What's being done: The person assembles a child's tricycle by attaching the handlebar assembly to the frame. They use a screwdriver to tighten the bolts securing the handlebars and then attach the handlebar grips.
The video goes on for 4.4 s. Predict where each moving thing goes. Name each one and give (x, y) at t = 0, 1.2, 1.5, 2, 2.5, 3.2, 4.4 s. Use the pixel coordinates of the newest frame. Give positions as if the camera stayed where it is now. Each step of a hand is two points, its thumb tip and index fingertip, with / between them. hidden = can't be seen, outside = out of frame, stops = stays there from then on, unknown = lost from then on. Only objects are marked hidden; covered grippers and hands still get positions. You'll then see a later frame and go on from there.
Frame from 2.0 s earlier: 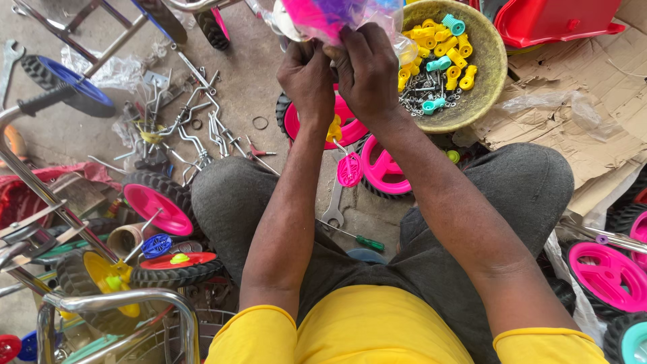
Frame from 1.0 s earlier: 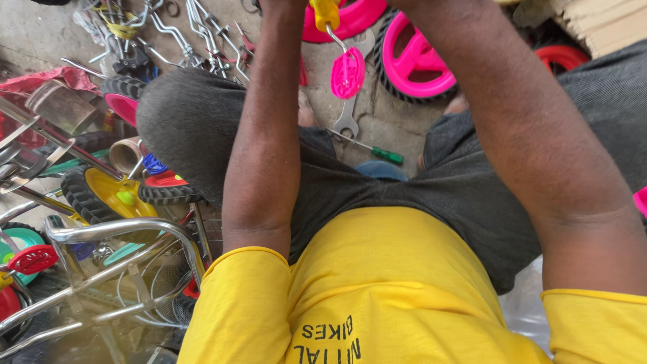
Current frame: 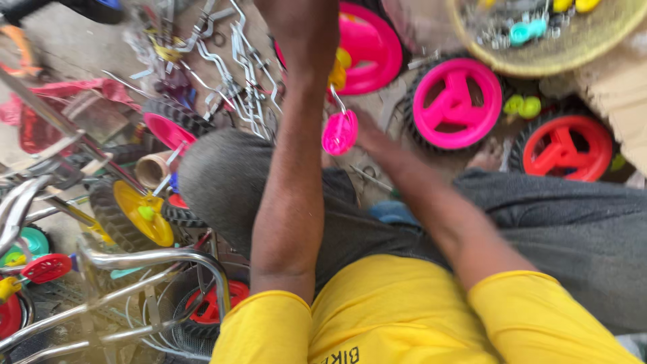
child's tricycle with plastic-wrapped pink and yellow front panel: hidden outside outside outside outside outside (312, 1)
red-handled screwdriver: hidden (334, 103) (325, 92) (361, 38) (358, 55) (350, 72) (406, 35)
right hand: (335, 131)/(336, 123) (403, 105)/(399, 57) (402, 89)/(400, 46) (417, 34)/outside (408, 57)/(398, 10) (398, 65)/(403, 21) (425, 40)/(426, 11)

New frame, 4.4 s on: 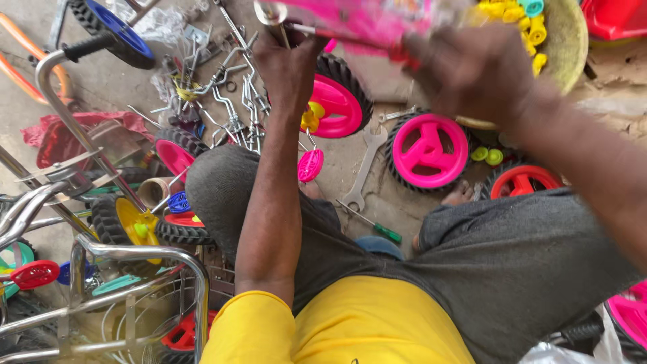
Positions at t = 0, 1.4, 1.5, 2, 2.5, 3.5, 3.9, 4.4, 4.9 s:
child's tricycle with plastic-wrapped pink and yellow front panel: (318, 35) (334, 51) (337, 49) (358, 5) outside (444, 15) (443, 8) (472, 71) (387, 47)
red-handled screwdriver: (394, 51) (417, 34) (414, 42) (427, 80) (505, 75) (439, 99) (443, 84) (428, 176) (406, 178)
left hand: (322, 29)/(305, 35) (336, 29)/(317, 36) (338, 26)/(316, 34) (342, 11)/(329, 22) (400, 4)/outside outside outside (482, 27)/(488, 31) (368, 8)/(380, 9)
right hand: (411, 70)/(412, 47) (424, 53)/(424, 26) (427, 60)/(429, 33) (423, 111)/(440, 77) (495, 110)/(514, 77) (439, 105)/(442, 89) (451, 89)/(444, 76) (437, 169)/(431, 164) (408, 176)/(405, 170)

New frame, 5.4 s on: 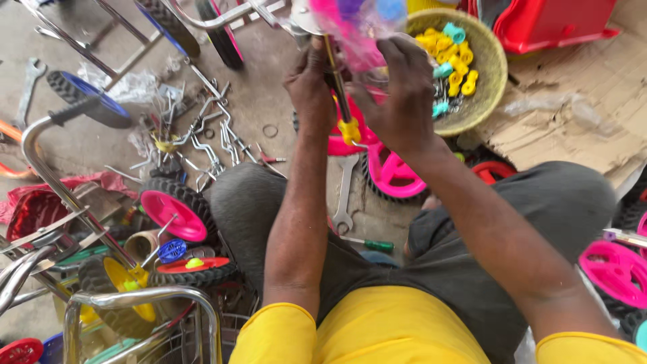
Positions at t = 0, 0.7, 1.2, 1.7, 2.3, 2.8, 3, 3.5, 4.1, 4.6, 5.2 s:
child's tricycle with plastic-wrapped pink and yellow front panel: (329, 30) (326, 22) (331, 19) (335, 21) (373, 8) (360, 3) (360, 1) outside (422, 61) (443, 90) (445, 99)
left hand: (315, 44)/(326, 40) (326, 47)/(335, 33) (329, 52)/(335, 31) (331, 39)/(342, 28) (380, 28)/(394, 17) (369, 43)/(378, 34) (358, 60)/(362, 60) (381, 34)/(415, 27) (448, 102)/(450, 111) (454, 106)/(454, 126) (451, 109)/(451, 127)
right hand: (363, 86)/(383, 55) (354, 38)/(368, 16) (351, 32)/(367, 11) (354, 44)/(366, 22) (403, 25)/(409, 9) (380, 34)/(399, 17) (379, 26)/(399, 9) (390, 19)/(406, 3) (466, 88)/(461, 103) (482, 110)/(476, 120) (483, 118)/(476, 116)

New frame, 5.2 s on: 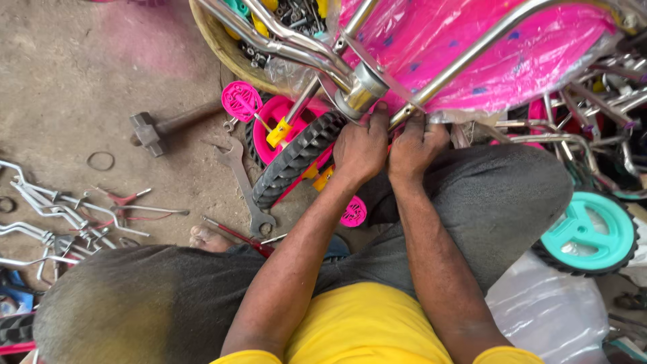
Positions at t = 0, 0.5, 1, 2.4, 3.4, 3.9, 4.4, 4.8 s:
child's tricycle with plastic-wrapped pink and yellow front panel: (366, 86) (363, 88) (356, 86) (344, 88) (336, 86) (336, 91) (332, 94) (335, 88)
left hand: (380, 103)/(380, 115) (378, 106)/(379, 113) (375, 114)/(371, 122) (360, 120)/(357, 123) (354, 123)/(350, 124) (347, 115)/(342, 117) (346, 125)/(341, 131) (343, 114)/(337, 131)
right hand: (418, 107)/(408, 104) (413, 106)/(400, 106) (402, 108)/(391, 111) (383, 112)/(380, 107) (380, 121)/(377, 112) (379, 111)/(373, 119) (370, 117)/(366, 114) (371, 115)/(368, 124)

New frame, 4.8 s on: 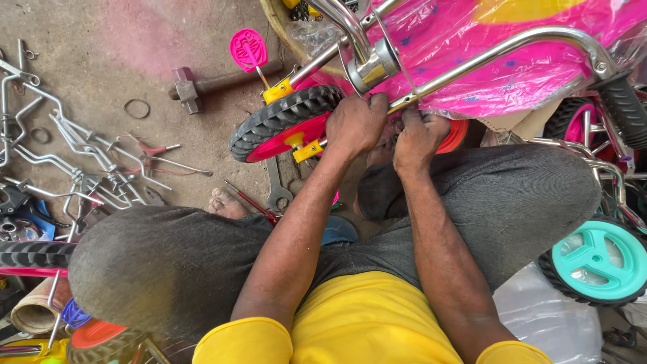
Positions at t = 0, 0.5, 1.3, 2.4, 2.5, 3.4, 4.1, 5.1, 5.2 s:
child's tricycle with plastic-wrapped pink and yellow front panel: (376, 65) (371, 66) (375, 60) (371, 69) (369, 66) (367, 66) (351, 84) (310, 89) (279, 94)
left hand: (379, 94)/(366, 112) (376, 97)/(366, 116) (375, 92)/(363, 107) (371, 100)/(361, 118) (370, 98)/(358, 115) (362, 96)/(350, 114) (342, 110)/(331, 122) (295, 127)/(302, 130) (266, 126)/(270, 121)
right hand: (407, 100)/(402, 109) (402, 105)/(401, 102) (404, 110)/(401, 112) (397, 102)/(403, 92) (397, 104)/(403, 91) (386, 116)/(387, 108) (359, 133)/(363, 134) (323, 154)/(331, 144) (295, 169)/(306, 151)

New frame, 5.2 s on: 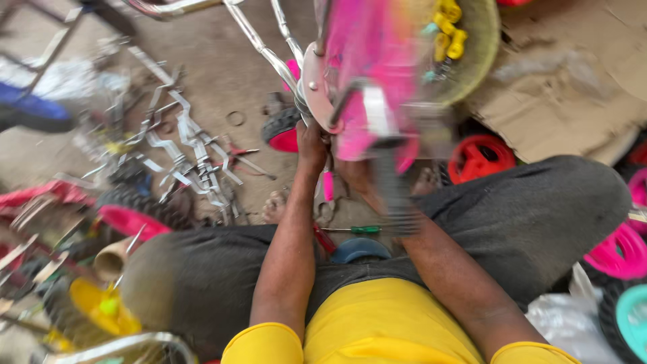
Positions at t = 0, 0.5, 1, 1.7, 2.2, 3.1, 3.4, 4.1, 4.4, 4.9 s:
child's tricycle with plastic-wrapped pink and yellow front panel: (329, 86) (241, 82) (235, 125) (223, 141) (226, 131) (217, 137) (216, 143) (187, 158) stops
left hand: (317, 118)/(321, 115) (230, 132)/(224, 124) (209, 185)/(220, 177) (181, 212)/(233, 195) (189, 165)/(219, 164) (171, 149)/(204, 152) (167, 166)/(200, 167) (173, 242)/(164, 205) (153, 263)/(154, 211) (156, 243)/(158, 202)
right hand: (332, 139)/(342, 123) (290, 159)/(290, 135) (270, 169)/(267, 160) (266, 208)/(256, 194) (262, 205)/(246, 192) (246, 215)/(235, 203) (245, 208)/(235, 193) (208, 213)/(183, 205) (196, 217)/(179, 212) (199, 212)/(189, 211)

